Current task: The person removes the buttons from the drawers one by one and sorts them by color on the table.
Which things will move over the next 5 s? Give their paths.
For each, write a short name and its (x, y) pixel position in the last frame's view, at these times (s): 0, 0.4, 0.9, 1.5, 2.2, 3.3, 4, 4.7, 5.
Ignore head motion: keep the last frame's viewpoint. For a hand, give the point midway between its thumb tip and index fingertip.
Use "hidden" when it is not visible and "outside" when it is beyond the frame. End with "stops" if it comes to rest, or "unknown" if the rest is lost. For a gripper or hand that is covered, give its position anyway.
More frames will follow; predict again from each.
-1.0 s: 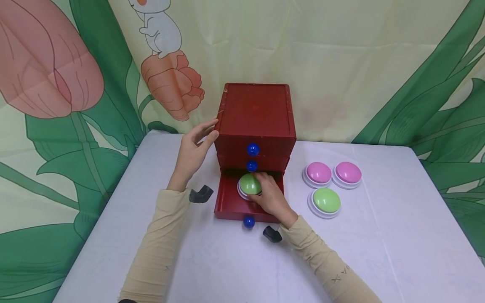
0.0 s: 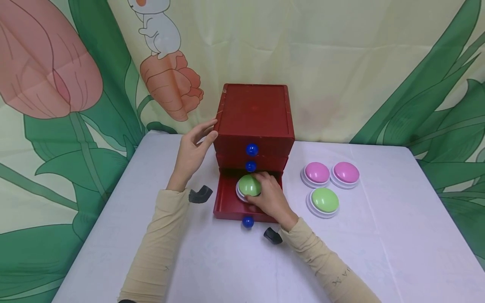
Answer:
green button with white base: (249, 188) (251, 189) (260, 191) (274, 189) (298, 185) (335, 186) (353, 189) (358, 195) (359, 198)
right hand: (250, 187) (252, 189) (260, 191) (276, 189) (301, 185) (338, 185) (357, 188) (363, 194) (363, 197)

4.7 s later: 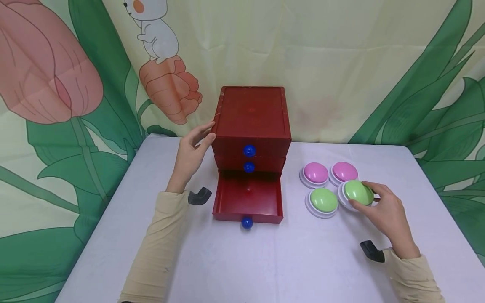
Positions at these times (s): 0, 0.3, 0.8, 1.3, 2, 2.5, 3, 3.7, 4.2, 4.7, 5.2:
right hand: (360, 193) (361, 196) (360, 198) (359, 200) (360, 192) (348, 187) (330, 187) (306, 190) (293, 193) (280, 204) (271, 214)

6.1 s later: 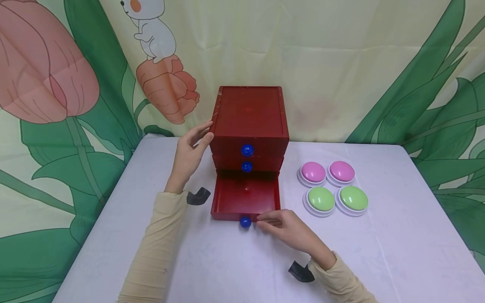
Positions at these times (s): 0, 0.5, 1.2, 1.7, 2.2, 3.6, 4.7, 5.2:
red drawer with blue knob: (246, 201) (246, 201) (246, 201) (246, 201) (246, 201) (246, 194) (246, 190) (246, 187)
right hand: (260, 225) (255, 229) (249, 231) (247, 230) (246, 230) (246, 221) (246, 213) (247, 207)

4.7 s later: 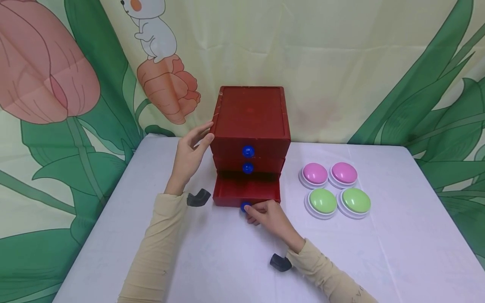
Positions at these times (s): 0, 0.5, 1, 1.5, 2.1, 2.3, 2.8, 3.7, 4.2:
red drawer with blue knob: (247, 192) (247, 189) (248, 186) (247, 183) (248, 181) (248, 180) stops
right hand: (247, 215) (248, 208) (248, 203) (248, 198) (248, 193) (248, 191) (249, 188) stops

